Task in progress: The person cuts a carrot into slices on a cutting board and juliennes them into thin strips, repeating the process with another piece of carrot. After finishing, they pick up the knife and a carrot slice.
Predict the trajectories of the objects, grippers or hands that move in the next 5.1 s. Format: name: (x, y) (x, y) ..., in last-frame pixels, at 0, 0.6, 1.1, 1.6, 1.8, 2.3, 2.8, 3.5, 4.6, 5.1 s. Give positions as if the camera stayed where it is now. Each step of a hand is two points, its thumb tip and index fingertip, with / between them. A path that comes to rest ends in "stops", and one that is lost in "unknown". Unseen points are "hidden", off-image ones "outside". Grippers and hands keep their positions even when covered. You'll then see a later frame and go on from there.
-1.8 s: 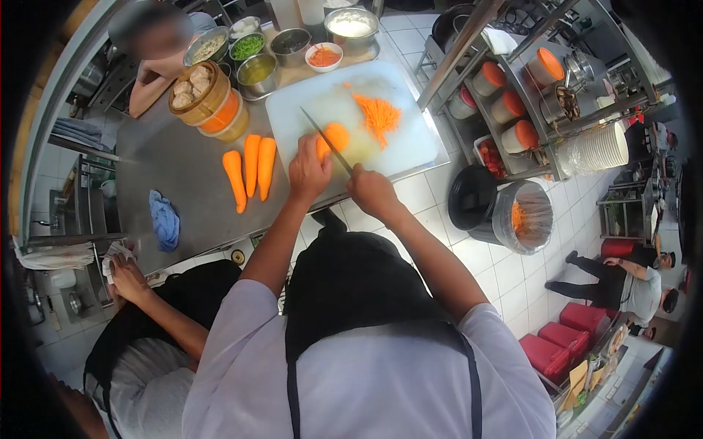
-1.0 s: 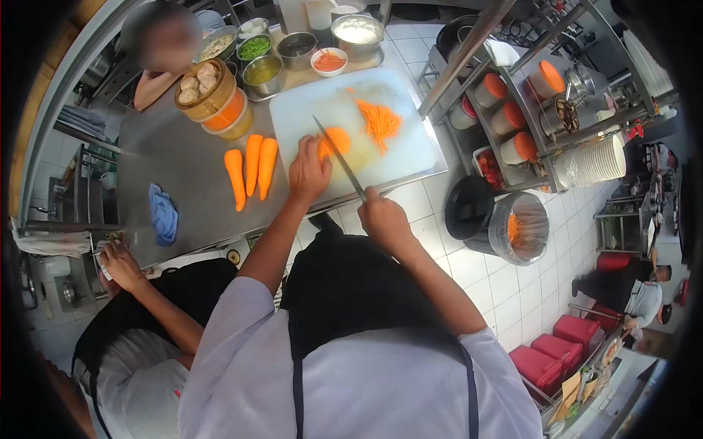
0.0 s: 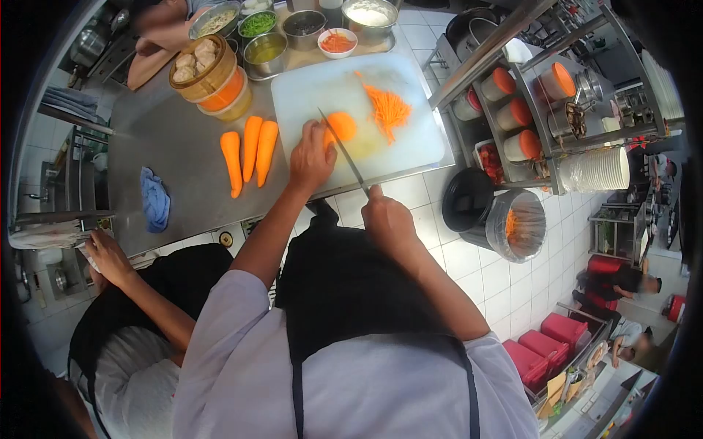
chef's knife: (348, 158) (334, 135) (326, 125) (348, 161) (360, 176) (411, 211) (410, 208) (395, 196) (384, 194) (393, 178)
tapered carrot piece: (327, 137) (326, 138) (326, 137) (326, 137) (323, 138) (308, 137) (293, 137) stops
stack of carrot slices: (343, 125) (343, 125) (343, 125) (343, 125) (343, 125) (343, 125) (350, 131) (348, 134) (290, 194) (349, 132)
left hand: (330, 145)/(323, 125) (329, 143)/(323, 122) (330, 143)/(322, 122) (332, 144)/(330, 120) (330, 147)/(326, 123) (338, 150)/(331, 118) (350, 141)/(351, 119) (352, 148)/(344, 117) outside (343, 149)/(344, 119)
right hand: (371, 208)/(376, 203) (357, 180)/(361, 175) (347, 166)/(349, 163) (369, 200)/(372, 195) (385, 222)/(391, 216) (419, 257)/(425, 251) (418, 253)/(422, 247) (407, 242)/(411, 236) (399, 240)/(405, 231) (406, 225)/(413, 220)

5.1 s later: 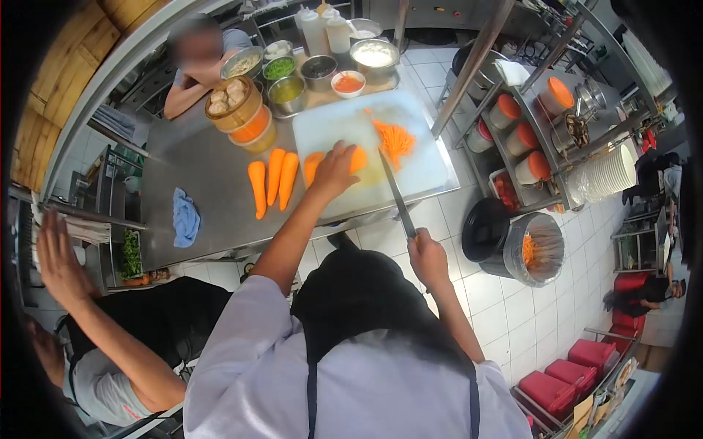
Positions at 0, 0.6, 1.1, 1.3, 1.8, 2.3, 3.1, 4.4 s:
chef's knife: (398, 198) (391, 192) (373, 168) (374, 171) (365, 155) (363, 155) (357, 146) (353, 142)
left hand: (354, 175)/(353, 149) (356, 158)/(359, 141) (356, 154)/(363, 154) (354, 156)/(360, 155) (352, 155)/(357, 153) stops
right hand: (411, 240)/(417, 236) (404, 231)/(412, 231) (385, 205)/(392, 203) (391, 213)/(393, 209) (381, 191)/(383, 188) (380, 193)/(385, 191) (373, 177)/(377, 175) (367, 176)/(371, 173)

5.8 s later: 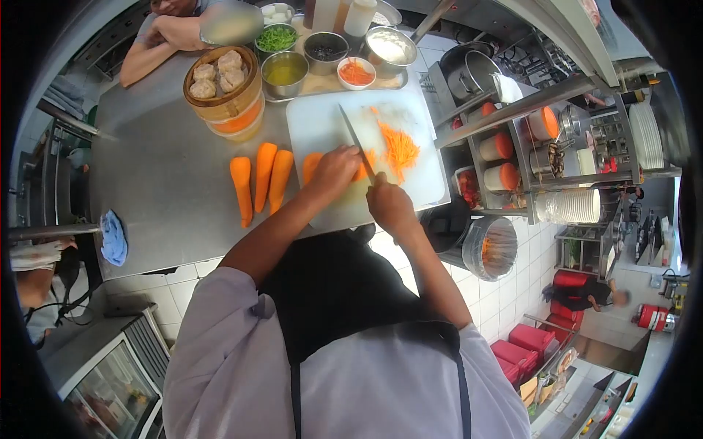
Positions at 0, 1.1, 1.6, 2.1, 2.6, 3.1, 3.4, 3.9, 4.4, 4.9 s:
chef's knife: (360, 150) (357, 155) (354, 151) (358, 163) (359, 157) (368, 167) (371, 168) (373, 171) (371, 180) (373, 180)
left hand: (355, 164)/(358, 162) (353, 167)/(358, 162) (352, 170)/(355, 165) (350, 169)/(353, 165) (342, 167)/(347, 162) (352, 169)/(354, 146) (351, 168)/(351, 147) (349, 167)/(351, 156) (351, 167)/(351, 160) (356, 167)/(357, 155)
right hand: (372, 189)/(380, 187) (367, 196)/(375, 194) (363, 197)/(372, 195) (367, 210)/(374, 206) (372, 198)/(380, 196) (375, 209)/(383, 210) (379, 209)/(388, 211) (381, 216)/(391, 216) (382, 222)/(391, 222) (383, 224)/(392, 223)

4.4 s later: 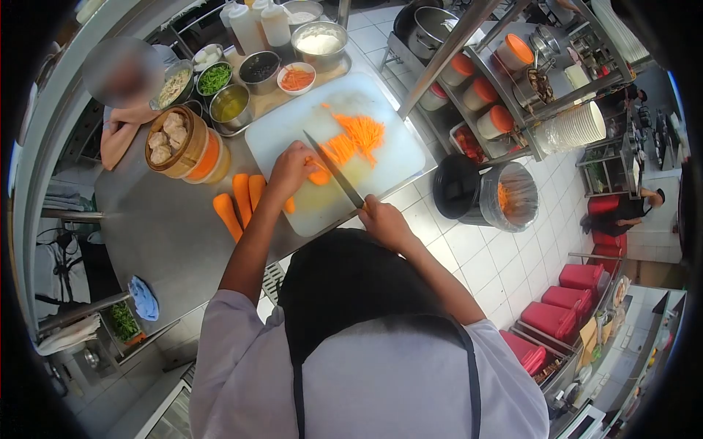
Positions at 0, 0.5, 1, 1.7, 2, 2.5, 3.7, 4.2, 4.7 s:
right hand: (361, 211)/(371, 208) (361, 213)/(372, 209) (365, 215)/(375, 211) (367, 225)/(376, 218) stops

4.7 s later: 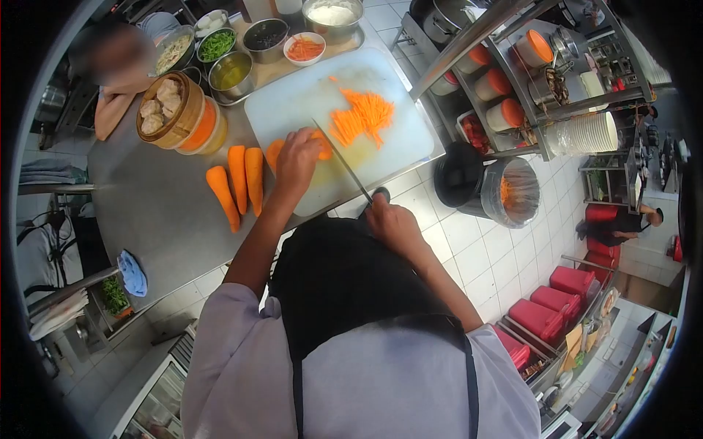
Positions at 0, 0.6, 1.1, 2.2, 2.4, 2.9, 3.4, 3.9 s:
chef's knife: (345, 165) (346, 167) (332, 151) (335, 150) (338, 156) (330, 145) (326, 147) (315, 131)
right hand: (369, 213)/(379, 206) (368, 214)/(379, 209) (354, 194)/(364, 191) (360, 192)/(368, 187) (365, 200)/(372, 195) (351, 187)/(358, 182) (346, 185)/(355, 182) (337, 174)/(345, 171)

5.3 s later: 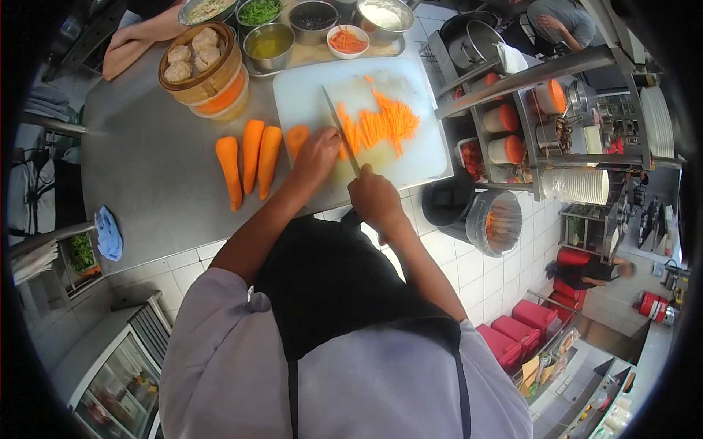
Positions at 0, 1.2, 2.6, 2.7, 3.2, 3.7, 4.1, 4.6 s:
chef's knife: (345, 138) (342, 135) (335, 128) (332, 119) (348, 127) (337, 137) (344, 133) (336, 135)
right hand: (356, 183)/(365, 181) (353, 179)/(362, 178) (343, 171)/(353, 173) (341, 162)/(351, 164) (358, 171)/(367, 173) (351, 180)/(360, 183) stops

